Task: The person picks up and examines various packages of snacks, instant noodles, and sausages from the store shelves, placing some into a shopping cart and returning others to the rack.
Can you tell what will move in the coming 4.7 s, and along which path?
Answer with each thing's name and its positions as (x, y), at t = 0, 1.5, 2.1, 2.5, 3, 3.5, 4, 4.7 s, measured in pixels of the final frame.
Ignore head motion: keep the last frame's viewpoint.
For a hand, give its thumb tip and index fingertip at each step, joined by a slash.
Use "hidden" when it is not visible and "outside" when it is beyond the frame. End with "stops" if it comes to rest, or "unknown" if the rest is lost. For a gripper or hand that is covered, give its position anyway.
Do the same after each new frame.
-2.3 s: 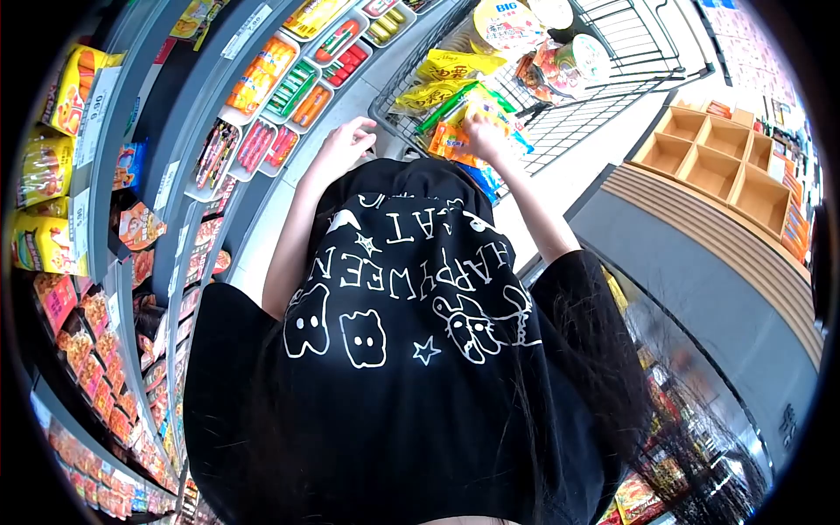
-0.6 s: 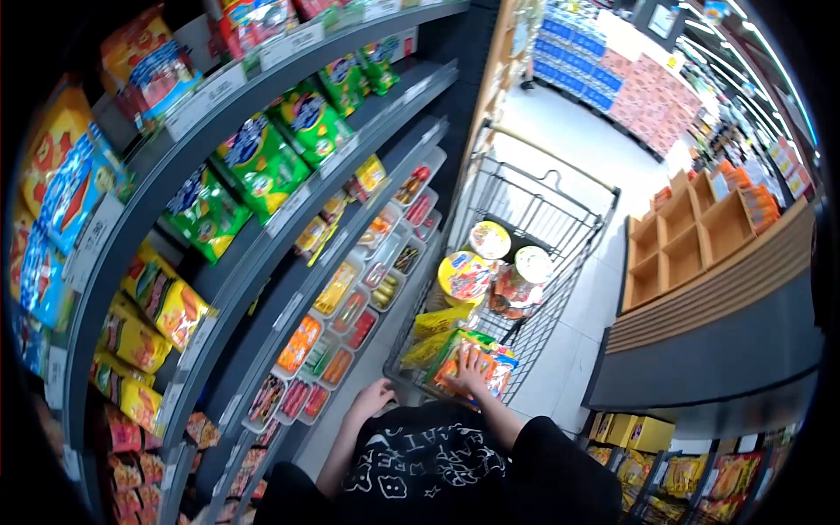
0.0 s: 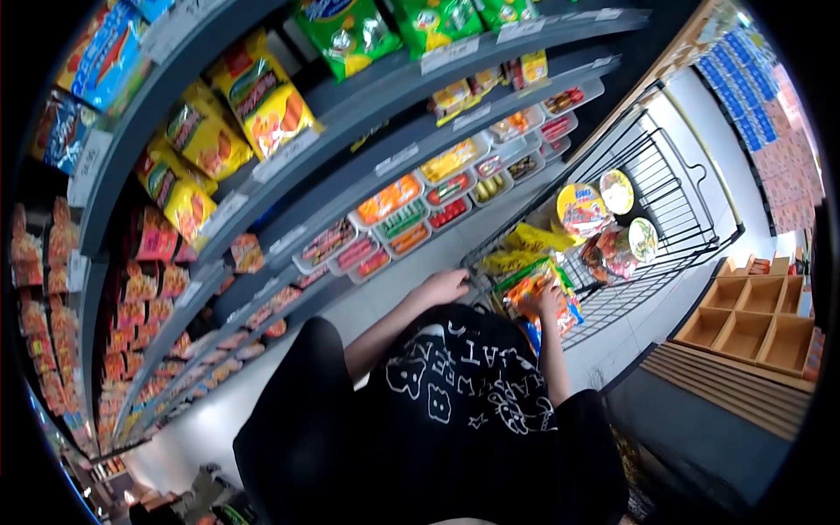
orange sausage pack: (528, 291) (384, 207) (389, 200) (389, 200) hidden hidden hidden hidden
orange sausage pack: hidden (517, 297) (519, 305) (501, 293) (401, 200) (391, 196) stops
blue sausage bag: (558, 315) (558, 315) (558, 315) (558, 315) (556, 317) (553, 320) (559, 315) (380, 234)
left hand: (466, 290)/(466, 279) (381, 210)/(381, 206) (403, 224)/(399, 217) (496, 314)/(493, 292) (398, 205)/(405, 213) (380, 198)/(374, 193) (440, 256)/(440, 243) (374, 238)/(372, 230)
right hand: (525, 301)/(554, 276) (531, 278)/(531, 292) (528, 287)/(518, 285) (512, 280)/(507, 276) (540, 304)/(563, 303) (543, 323)/(562, 330) (550, 316)/(561, 316) (511, 287)/(518, 269)

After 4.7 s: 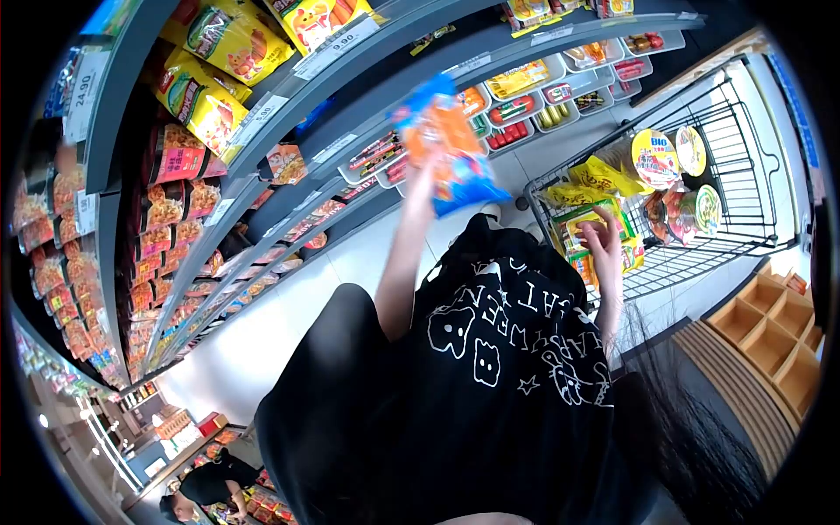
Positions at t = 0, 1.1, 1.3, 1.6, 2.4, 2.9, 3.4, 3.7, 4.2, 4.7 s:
blue sausage bag: (446, 144) (311, 121) stops
yellow sausage pack with black lettering: (584, 227) (584, 227) (582, 207) (585, 205) (624, 240) (546, 107) (445, 25) (445, 32) (451, 44) (451, 44)
green corn sausage bag: (613, 231) (613, 231) (613, 231) (613, 231) (613, 231) (613, 231) (613, 231) (613, 231) (598, 231) (595, 224)
left hand: (438, 148)/(434, 140) (290, 112)/(270, 119) (309, 121)/(279, 132) (413, 149)/(388, 129) (599, 244)/(606, 216) (542, 107)/(535, 97) outside (440, 17)/(419, 16) (427, 56)/(394, 44) (526, 170)/(522, 143)
right hand: (585, 227)/(594, 208) (593, 239)/(605, 241) (596, 216)/(600, 226) (599, 210)/(599, 212) (651, 222)/(644, 217) (646, 230)/(644, 217) (641, 258)/(638, 246) (634, 264)/(632, 255) (594, 245)/(602, 250) (572, 233)/(604, 261)

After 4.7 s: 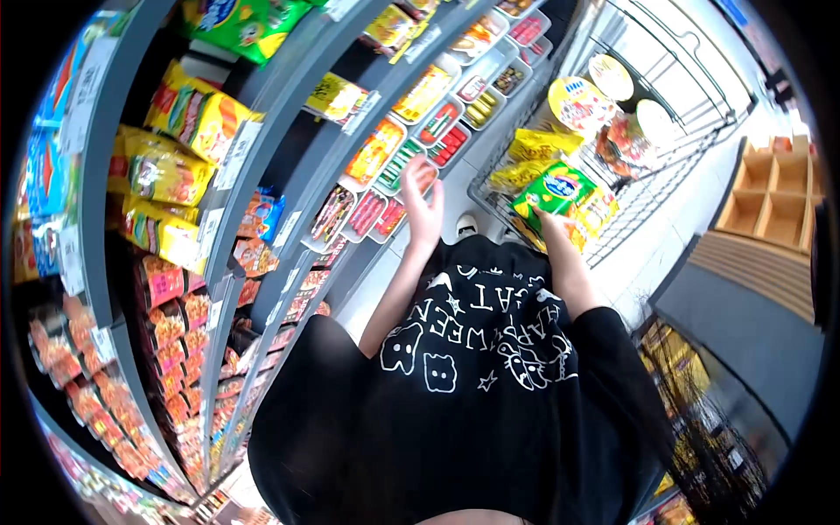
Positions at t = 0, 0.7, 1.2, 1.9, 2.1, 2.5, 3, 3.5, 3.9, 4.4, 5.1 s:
green corn sausage bag: (553, 193) (572, 200) (533, 171) (233, 24) (245, 21) (250, 19) (255, 45) stops
orange sausage pack: hidden hidden hidden (553, 225) (553, 225) (553, 225) (553, 225) (539, 204) (493, 210) (445, 186) (372, 160)
left hand: (438, 181)/(422, 159) (472, 204)/(475, 188) (524, 207)/(515, 160) (219, 19)/(197, 22) (234, 19)/(207, 22) (259, 13)/(199, 57) (350, 117)/(294, 97) (499, 225)/(496, 205) (484, 219)/(478, 216) (429, 222)/(426, 217) (397, 259)/(393, 250)
right hand: (536, 212)/(578, 223) (571, 228)/(574, 221) (532, 251)/(558, 207) (549, 226)/(556, 210) (558, 229)/(567, 219) (582, 210)/(611, 194) (571, 233)/(589, 220) (538, 200)/(543, 194) (488, 201)/(486, 198) (443, 192)/(438, 168) (399, 145)/(373, 137)

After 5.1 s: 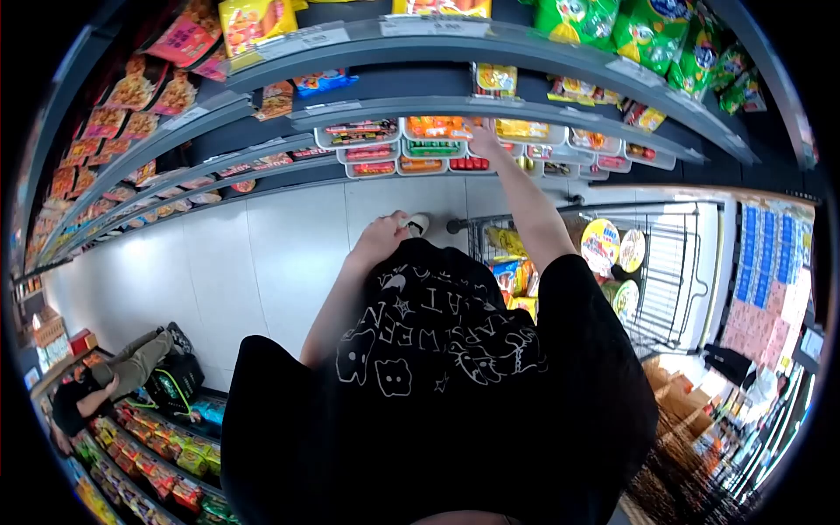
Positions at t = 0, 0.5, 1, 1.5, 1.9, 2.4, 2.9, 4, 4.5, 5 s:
orange sausage pack: hidden (526, 277) (526, 277) (534, 280) (505, 252) (442, 121) stops
slim yellow sausage pack: hidden hidden hidden hidden hidden hidden hidden (495, 276) (518, 122) (515, 115)
left hand: (404, 229)/(405, 218) (432, 227)/(435, 214) (456, 241)/(459, 229) (477, 259)/(486, 243) (488, 260)/(492, 246) (420, 111)/(419, 113) (437, 127)/(418, 114) (502, 270)/(502, 266) (517, 128)/(519, 127) (511, 124)/(508, 114)
right hand: (473, 140)/(463, 114) (512, 294)/(537, 283) (496, 294)/(504, 288) (518, 293)/(523, 288) (529, 271)/(532, 263) (483, 303)/(489, 300) (482, 307)/(489, 303) (523, 308)/(534, 298) (522, 316)/(529, 314) (524, 319)/(540, 314)

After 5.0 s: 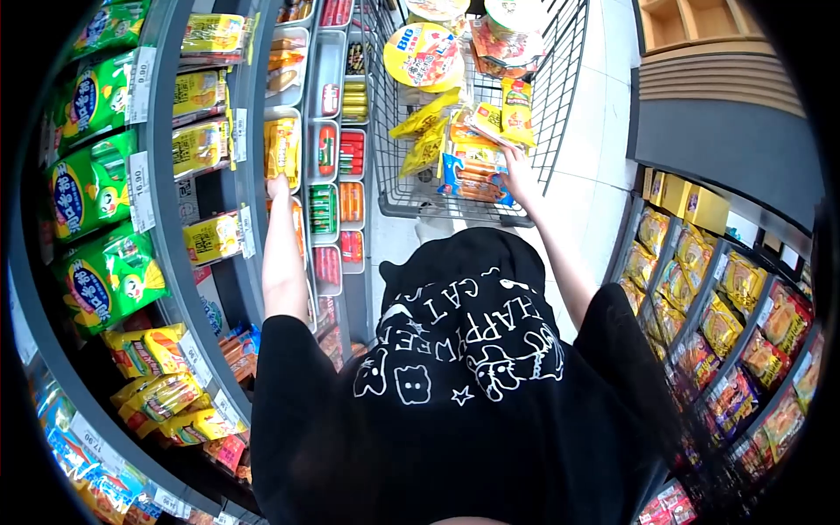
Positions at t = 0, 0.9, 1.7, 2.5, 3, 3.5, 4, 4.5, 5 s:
yellow sausage bag with green label: (517, 115) (504, 114) (377, 232) (202, 440) (206, 448) (199, 425) (194, 419) (199, 425) (202, 427)
yellow sausage bag with green label: (160, 396) (160, 396) (160, 396) (160, 396) (179, 402) (176, 384) (178, 402) stops
left hand: (282, 169)/(275, 169) (366, 240)/(353, 222) (365, 237)/(361, 217) (182, 458)/(181, 455) (159, 442)/(160, 448) (201, 414)/(200, 446) (192, 410)/(191, 450) (205, 414)/(201, 434) (351, 261)/(337, 245)
right hand: (505, 173)/(504, 149) (504, 115)/(503, 117) (430, 270)/(424, 227) (299, 325)/(271, 313) (186, 418)/(135, 408) (187, 407)/(145, 375) (180, 418)/(137, 399) (199, 404)/(163, 402) (484, 164)/(488, 144)

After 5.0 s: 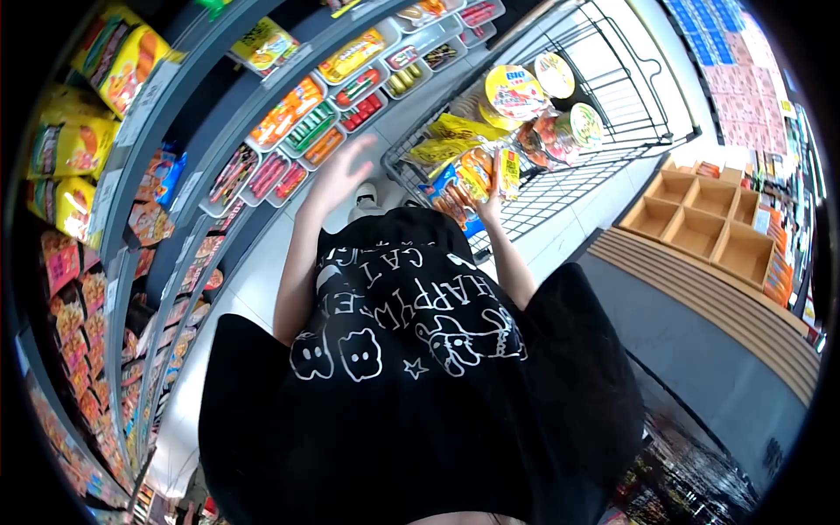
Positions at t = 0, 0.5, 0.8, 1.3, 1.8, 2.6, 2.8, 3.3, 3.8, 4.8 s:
yellow pack of red sausages: (505, 172) (510, 171) (512, 166) (512, 159) (527, 201) (426, 209) (379, 219) (343, 233) (430, 95) outside
left hand: (365, 165)/(365, 143) (398, 215)/(413, 189) (403, 216)/(416, 188) (408, 213)/(415, 189) (456, 184)/(450, 178) (418, 183)/(405, 138) (414, 183)/(399, 145) (387, 195)/(371, 162) (389, 113)/(384, 101) outside
right hand: (475, 197)/(489, 186) (512, 191)/(503, 194) (511, 184)/(501, 182) (508, 175)/(501, 176) (492, 224)/(483, 217) (431, 199)/(432, 178) (414, 195)/(419, 163) (391, 202)/(405, 178) (468, 181)/(478, 155) (487, 236)/(497, 231)

